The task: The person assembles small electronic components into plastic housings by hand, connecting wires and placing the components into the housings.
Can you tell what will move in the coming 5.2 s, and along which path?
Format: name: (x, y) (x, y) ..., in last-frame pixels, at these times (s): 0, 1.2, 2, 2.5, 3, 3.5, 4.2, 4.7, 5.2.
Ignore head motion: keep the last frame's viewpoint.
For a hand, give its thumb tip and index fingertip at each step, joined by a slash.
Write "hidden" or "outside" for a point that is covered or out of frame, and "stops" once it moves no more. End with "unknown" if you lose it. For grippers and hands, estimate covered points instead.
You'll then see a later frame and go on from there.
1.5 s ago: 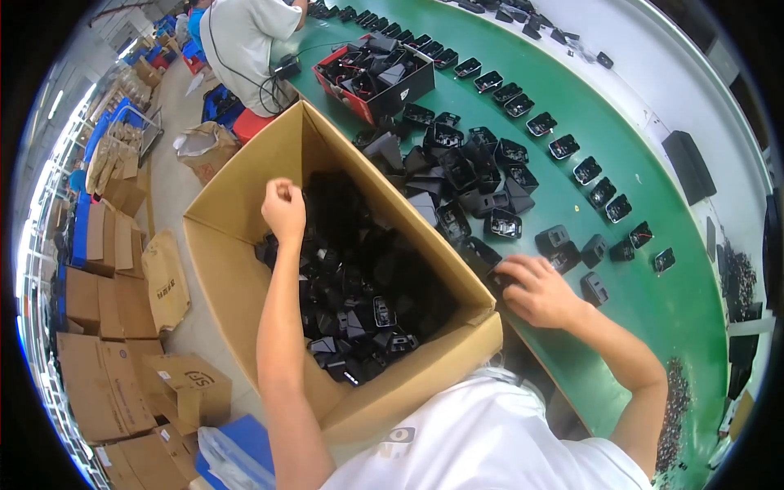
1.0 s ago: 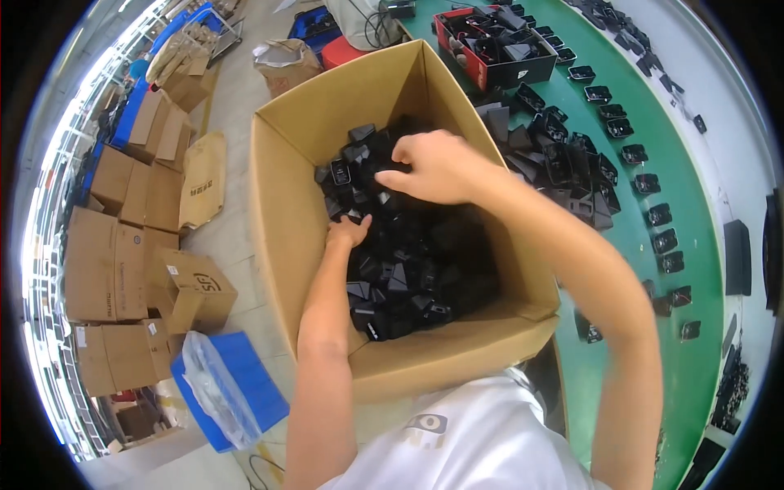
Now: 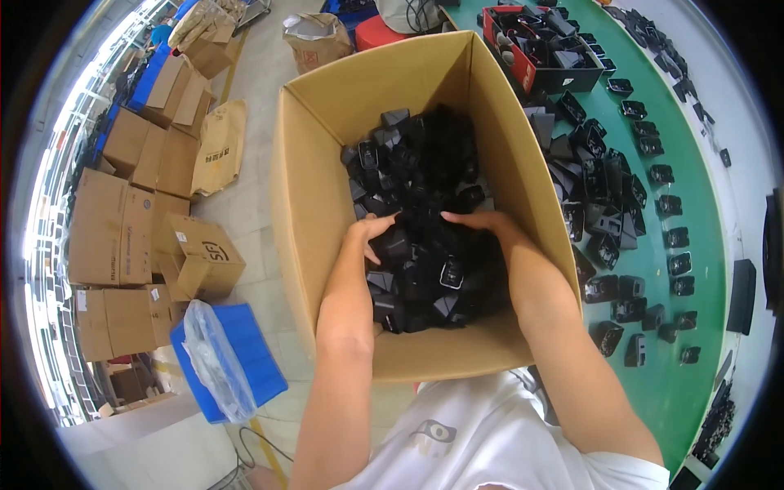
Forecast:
bunch of black plastic housings: (419, 233) (425, 163) (599, 148) (573, 162) hidden hidden hidden hidden hidden
bunch of black plastic housings: hidden hidden hidden hidden hidden (425, 266) (425, 259) (446, 247) (440, 128)
left hand: (402, 208)/(376, 218) (415, 111)/(424, 134) (599, 144)/(579, 134) (476, 122)/(450, 142) (391, 249)/(364, 244) (405, 262)/(392, 273) (417, 247)/(406, 264) (452, 221)/(447, 238) (439, 88)/(438, 107)
right hand: (447, 221)/(460, 212) (411, 131)/(412, 136) (597, 159)/(594, 129) (605, 190)/(603, 162) (439, 233)/(463, 224) (450, 265)/(479, 247) (448, 256)/(470, 253) (458, 228)/(448, 224) (446, 95)/(439, 117)

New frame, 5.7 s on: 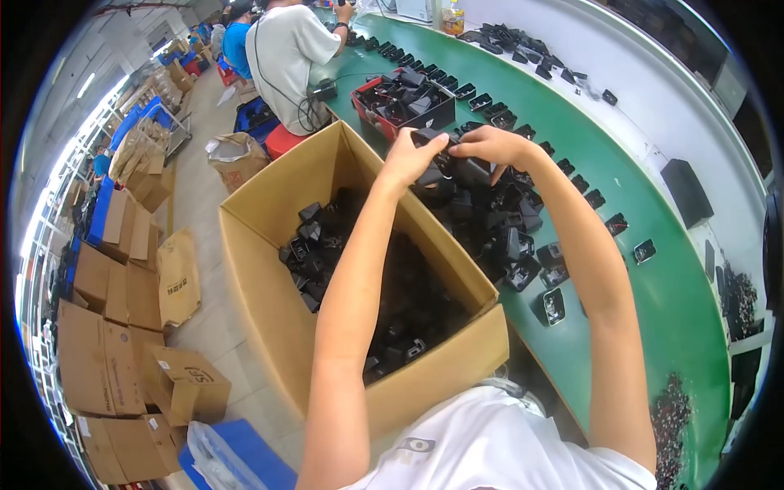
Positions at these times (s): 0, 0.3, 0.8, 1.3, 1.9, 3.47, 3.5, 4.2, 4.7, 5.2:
bunch of black plastic housings: (448, 162) (455, 172) (458, 179) hidden hidden hidden hidden hidden hidden hidden
bunch of black plastic housings: hidden hidden hidden hidden (383, 291) (328, 220) (343, 202) (468, 157) (483, 185) (483, 185)
left hand: (446, 138)/(425, 131) (460, 178)/(436, 141) (492, 234)/(498, 204) (362, 276)/(348, 278) (358, 300)/(339, 319) (304, 189)/(328, 191) (312, 169)/(338, 173) (461, 139)/(453, 137) (450, 169)/(432, 173) (453, 163)/(441, 163)
right hand: (449, 151)/(455, 152) (469, 173)/(481, 161) (503, 203)/(497, 179) (350, 222)/(366, 210) (391, 271)/(409, 246) (325, 192)/(350, 187) (334, 173)/(357, 170) (485, 150)/(485, 138) (519, 207)/(518, 194) (609, 325)/(615, 309)

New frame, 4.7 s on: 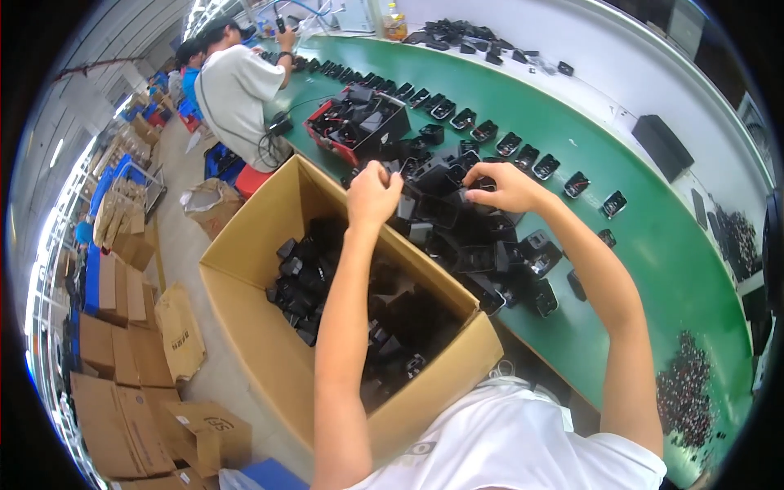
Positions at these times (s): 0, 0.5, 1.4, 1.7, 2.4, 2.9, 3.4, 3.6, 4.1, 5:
black plastic housing: (606, 239) (606, 239) (606, 239) (617, 240) (617, 348) (618, 350) (625, 349) (634, 352) (629, 356) (625, 363)
small wired electronic component: hidden hidden hidden hidden (644, 357) (641, 359) (647, 357) (636, 367) (616, 373) (600, 380)
left hand: (397, 175)/(381, 182) (396, 169)/(386, 171) (583, 252)/(568, 212) (599, 241)/(606, 218) (613, 348)/(614, 330) (612, 351)/(612, 337) (610, 350)/(616, 337) (618, 364)/(627, 336) (607, 376)/(624, 362) (616, 355)/(619, 355)
right hand: (472, 196)/(469, 183) (593, 294)/(596, 277) (662, 401)/(667, 396) (651, 385)/(661, 373) (642, 360)/(650, 353) (638, 367)/(646, 358) (649, 360)/(651, 356) (639, 368)/(640, 368) (621, 372)/(625, 373) (602, 381)/(609, 378)

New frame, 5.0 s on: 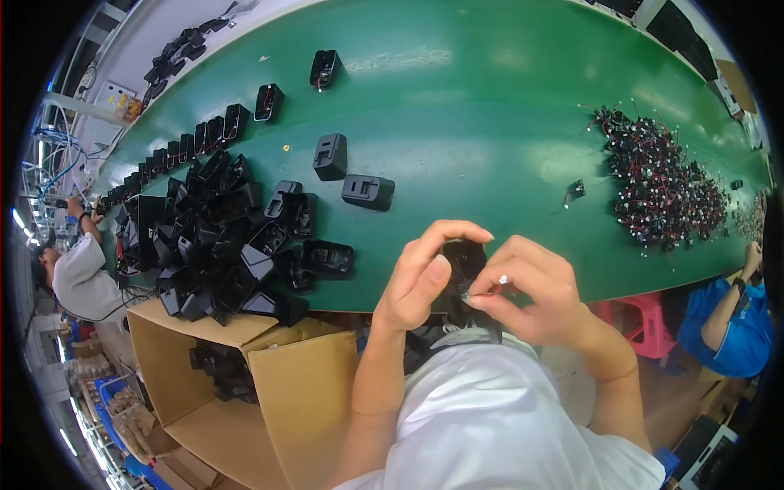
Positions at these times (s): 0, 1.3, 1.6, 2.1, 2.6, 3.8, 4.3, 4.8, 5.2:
black plastic housing: (463, 276) (368, 63) (350, 67) (328, 76) stops
black plastic housing: (368, 192) (368, 192) (375, 191) (387, 188) (388, 204) (453, 281) (459, 283) (464, 287) (463, 269)
black plastic housing: (323, 69) (323, 69) (323, 69) (313, 79) (279, 100) stops
small wired electronic component: (575, 190) (575, 190) (575, 190) (575, 190) (575, 190) (466, 307) (466, 300) (468, 297) (469, 286)
left hand: (449, 264)/(480, 236) (420, 200)/(405, 171) (415, 200)/(398, 171) (418, 197)/(395, 174) (411, 201)/(385, 177) (408, 214)/(459, 275) (422, 210)/(475, 271) (448, 213)/(472, 270) (429, 197)/(477, 245)
right hand: (476, 293)/(480, 287) (380, 86)/(384, 69) (377, 87)/(375, 63) (319, 101)/(315, 63) (491, 91)/(486, 78) (479, 306)/(476, 302) (479, 291)/(481, 288) (485, 288)/(479, 289) (478, 294)/(475, 271)

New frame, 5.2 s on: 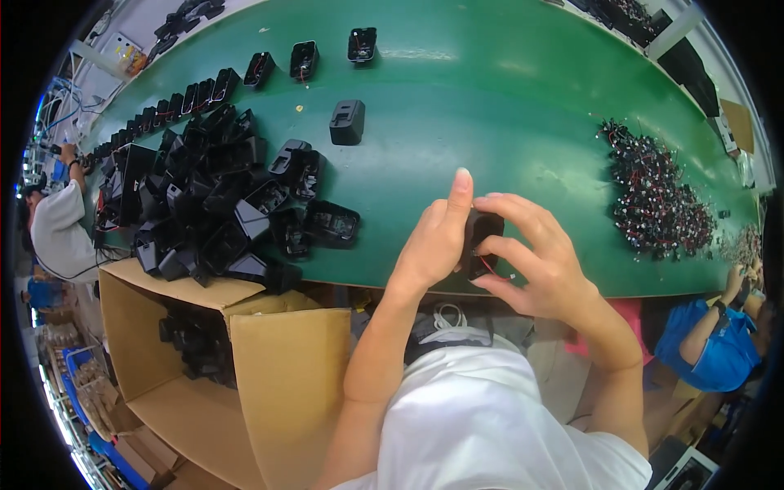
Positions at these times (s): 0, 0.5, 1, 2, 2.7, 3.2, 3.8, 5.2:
black plastic housing: (483, 244) (494, 211) (405, 38) (384, 47) stops
black plastic housing: (347, 122) (347, 122) (345, 121) (441, 176) (468, 173) (462, 160) (510, 218) (505, 236)
small wired electronic component: hidden hidden hidden (575, 159) hidden hidden (536, 197) (514, 242)
left hand: (454, 171)/(488, 229) (474, 180)/(497, 222) (386, 136)/(352, 111) (459, 193)/(444, 168) (483, 192)/(456, 149) (482, 169)/(457, 141) (490, 242)/(500, 175) (460, 196)/(512, 220)
right hand: (486, 276)/(490, 250) (496, 255)/(498, 216) (407, 67)/(412, 46) (570, 168)/(579, 142) (587, 118)/(581, 109) (555, 114)/(554, 108) (534, 215)/(541, 202) (522, 242)/(532, 242)

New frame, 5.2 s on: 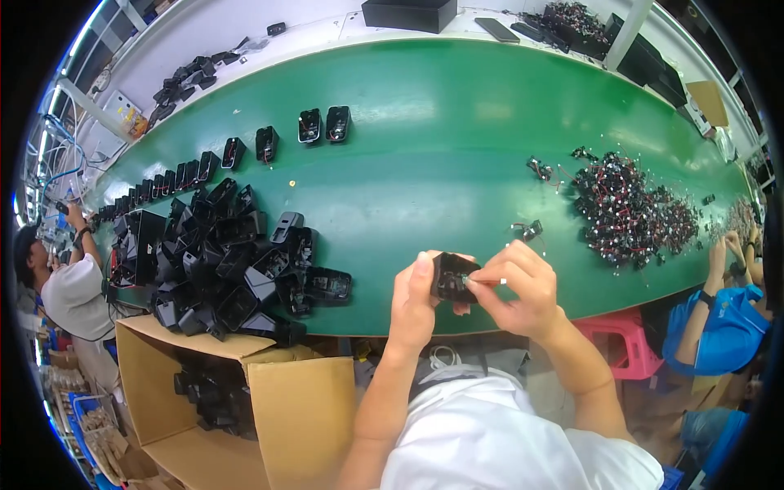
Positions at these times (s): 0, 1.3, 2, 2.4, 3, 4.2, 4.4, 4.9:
black plastic housing: (454, 278) (428, 155) (354, 121) stops
black plastic housing: (327, 285) (327, 285) (345, 289) (371, 274) (403, 280) (463, 279) (474, 286) (474, 288)
small wired electronic component: (466, 282) (437, 181) hidden hidden hidden hidden hidden hidden
small wired electronic component: (529, 230) hidden hidden (500, 215) (529, 223) (518, 254) (489, 291) (478, 298)
left hand: (411, 250)/(466, 262) (383, 266)/(364, 247) (358, 278)/(343, 268) (380, 270)/(372, 245) (417, 286)/(384, 244) (475, 301)/(445, 241) (486, 319)/(469, 252) (482, 318)/(469, 254)
right hand: (475, 280)/(481, 280) (432, 190)/(441, 169) (389, 181)/(399, 161) (488, 232)/(487, 220) (532, 233)/(531, 218) (526, 260)/(530, 250) (495, 296)/(501, 277) (489, 300)/(486, 291)

